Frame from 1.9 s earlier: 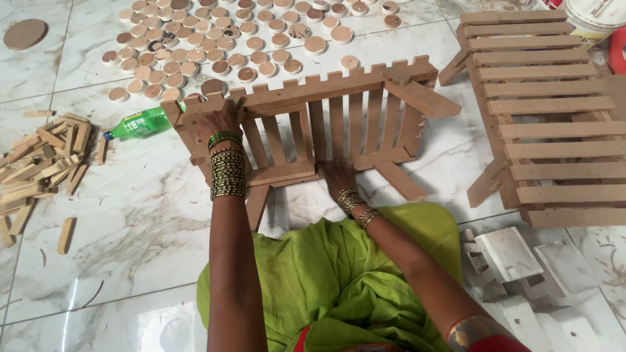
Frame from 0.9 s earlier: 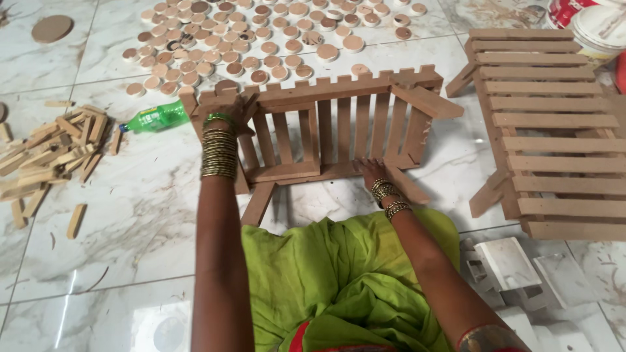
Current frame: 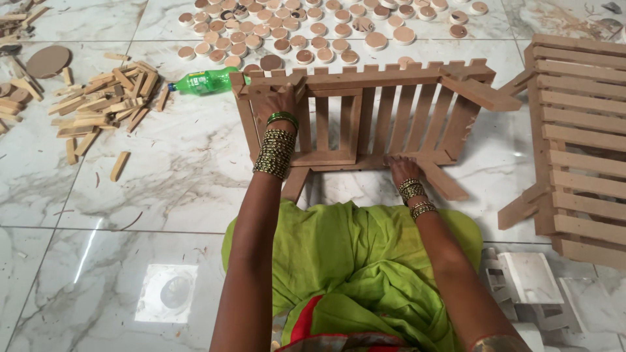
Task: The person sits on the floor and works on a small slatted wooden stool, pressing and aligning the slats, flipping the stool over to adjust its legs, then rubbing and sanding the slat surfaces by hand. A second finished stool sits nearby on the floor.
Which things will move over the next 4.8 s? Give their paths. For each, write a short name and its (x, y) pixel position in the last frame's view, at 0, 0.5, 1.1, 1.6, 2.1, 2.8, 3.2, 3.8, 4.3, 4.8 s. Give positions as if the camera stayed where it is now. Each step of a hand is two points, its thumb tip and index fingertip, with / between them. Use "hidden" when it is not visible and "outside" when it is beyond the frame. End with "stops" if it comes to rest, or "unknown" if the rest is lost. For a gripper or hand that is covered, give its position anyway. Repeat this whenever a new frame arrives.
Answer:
brown sandpaper piece: (395, 160) (319, 160) (330, 158) (302, 177) (310, 173) (314, 173) (329, 171) (417, 159) (449, 124) (388, 104)
left hand: (291, 89)/(291, 76) (292, 99)/(291, 82) (291, 95)/(292, 78) (292, 91)/(292, 76) (289, 94)/(291, 78) (291, 90)/(291, 76) (291, 88)/(293, 78) (289, 92)/(290, 84) (285, 101)/(289, 82) (285, 111)/(290, 91)
right hand: (388, 156)/(382, 151) (314, 160)/(312, 141) (322, 157)/(310, 141) (297, 185)/(281, 165) (300, 178)/(284, 158) (308, 174)/(307, 169) (326, 173)/(329, 171) (415, 158)/(416, 154) (445, 117)/(453, 113) (384, 91)/(388, 82)

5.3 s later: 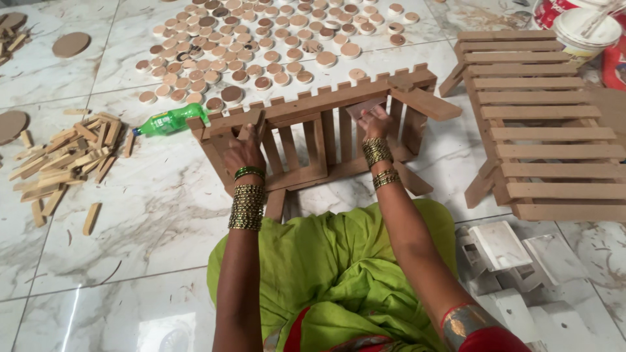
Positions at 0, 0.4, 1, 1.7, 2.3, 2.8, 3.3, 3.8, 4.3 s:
brown sandpaper piece: (365, 109) (411, 119) (428, 128) (422, 140) (449, 106) (438, 98) (436, 100) (424, 99) (411, 103)
left hand: (250, 138)/(250, 116) (247, 143)/(250, 120) (245, 161)/(249, 130) (251, 155)/(251, 128) (247, 143)/(235, 129) (247, 138)/(235, 126) (261, 145)/(235, 133) (256, 136)/(249, 138) (260, 145)/(243, 140)
right hand: (363, 99)/(374, 86) (414, 107)/(425, 99) (428, 98)/(436, 101) (427, 132)/(441, 132) (457, 104)/(458, 105) (445, 102)/(462, 100) (438, 100)/(460, 102) (424, 99)/(435, 100) (402, 107)/(416, 94)

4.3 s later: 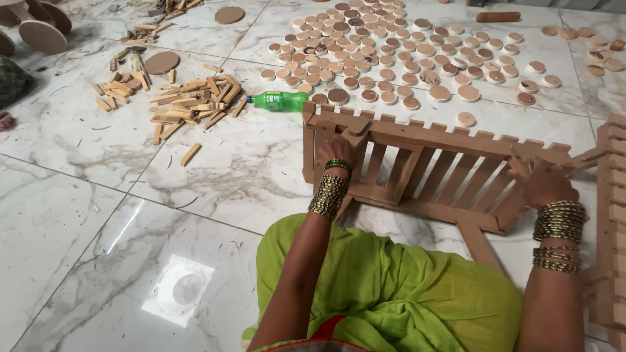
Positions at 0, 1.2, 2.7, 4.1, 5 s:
slatted wooden stool with hinged backrest: (421, 172) (419, 167) (428, 120) (423, 156) (424, 156)
brown sandpaper piece: (526, 170) hidden hidden hidden (485, 238)
left hand: (351, 152)/(338, 142) (364, 148)/(350, 127) (370, 128)/(353, 100) (362, 194)/(340, 179) (278, 163)/(293, 150)
right hand: (513, 170)/(536, 162) (524, 169)/(538, 137) (523, 151)/(550, 111) (495, 221)/(552, 212) (492, 218)/(501, 216)

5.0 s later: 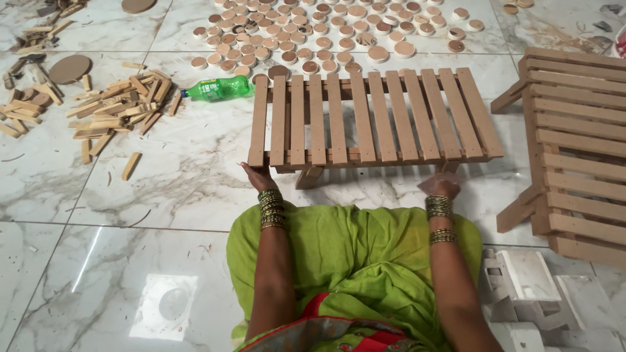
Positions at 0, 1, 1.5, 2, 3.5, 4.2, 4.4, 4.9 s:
slatted wooden stool with hinged backrest: (370, 117) (386, 126) (394, 129) (395, 131) (405, 131) (400, 124) (407, 121) (408, 119)
brown sandpaper piece: (437, 183) (380, 188) (368, 194) hidden hidden (377, 191) (383, 195) (387, 192)
left hand: (226, 153)/(240, 137) (266, 151)/(302, 152) (276, 154)/(311, 166) (291, 160)/(315, 153) (303, 162)/(310, 156) (282, 138)/(287, 124) (305, 103)/(306, 84) (298, 106)/(308, 92)
right hand: (441, 163)/(448, 159) (378, 170)/(378, 158) (373, 161)/(360, 156) (353, 171)/(352, 146) (339, 149)/(338, 136) (373, 190)/(373, 180) (378, 191)/(376, 180) (385, 186)/(396, 180)

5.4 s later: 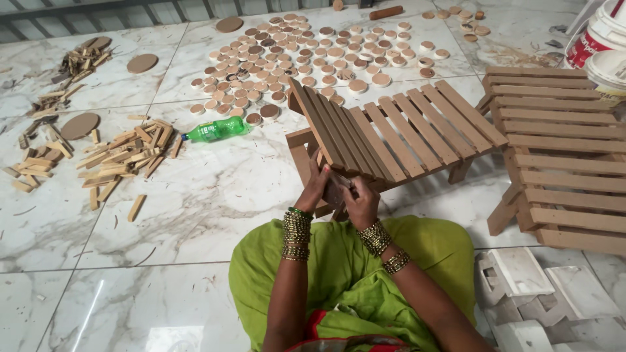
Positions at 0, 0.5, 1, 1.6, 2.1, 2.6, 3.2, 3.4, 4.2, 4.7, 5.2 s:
brown sandpaper piece: (335, 188) (320, 184) (316, 157) hidden hidden hidden (317, 156) (317, 144) hidden hidden (315, 176)
left hand: (333, 165)/(321, 142) (334, 173)/(325, 152) (311, 158)/(324, 154) (318, 163)/(338, 152) (349, 163)/(364, 164) (381, 192)/(394, 177) (322, 149)/(319, 148) (319, 135)/(314, 144) (363, 151)/(355, 153) (382, 165)/(382, 157) (317, 181)/(322, 165)
right hand: (337, 181)/(348, 177) (315, 164)/(328, 129) (319, 163)/(328, 130) (320, 167)/(330, 132) (330, 171)/(334, 138) (380, 185)/(378, 156) (377, 187)/(375, 159) (379, 191)/(377, 162) (386, 197)/(373, 168) (386, 197)/(371, 169) (383, 199)/(367, 171)

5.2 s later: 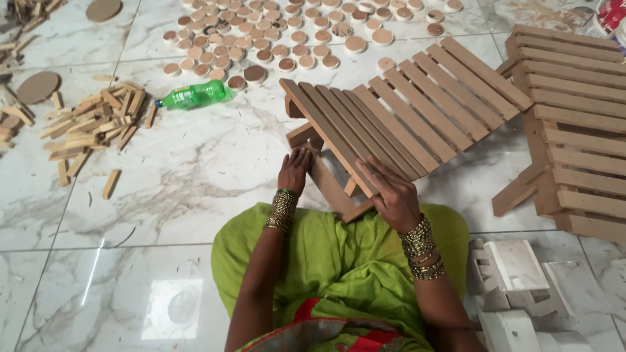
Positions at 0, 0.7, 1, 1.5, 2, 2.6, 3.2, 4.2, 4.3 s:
slatted wooden stool with hinged backrest: (393, 122) (392, 123) (393, 121) (393, 122) (391, 112) (387, 114) (386, 116) (320, 136) (307, 136)
brown sandpaper piece: (304, 154) (307, 163) (305, 161) (311, 165) (278, 173) (259, 172) (351, 169) (444, 174) (464, 173)
left hand: (306, 159)/(313, 141) (306, 166)/(318, 148) (304, 164)/(319, 156) (309, 169)/(327, 153) (283, 174)/(275, 154) (260, 170)/(253, 161) (315, 180)/(280, 162) (184, 184)/(194, 174) (167, 177)/(180, 171)
right hand: (378, 188)/(362, 158) (381, 186)/(363, 156) (381, 185)/(364, 156) (378, 185)/(362, 154) (321, 174)/(309, 147) (303, 192)/(294, 158) (360, 161)/(367, 143) (448, 167)/(466, 155) (466, 165)/(489, 158)

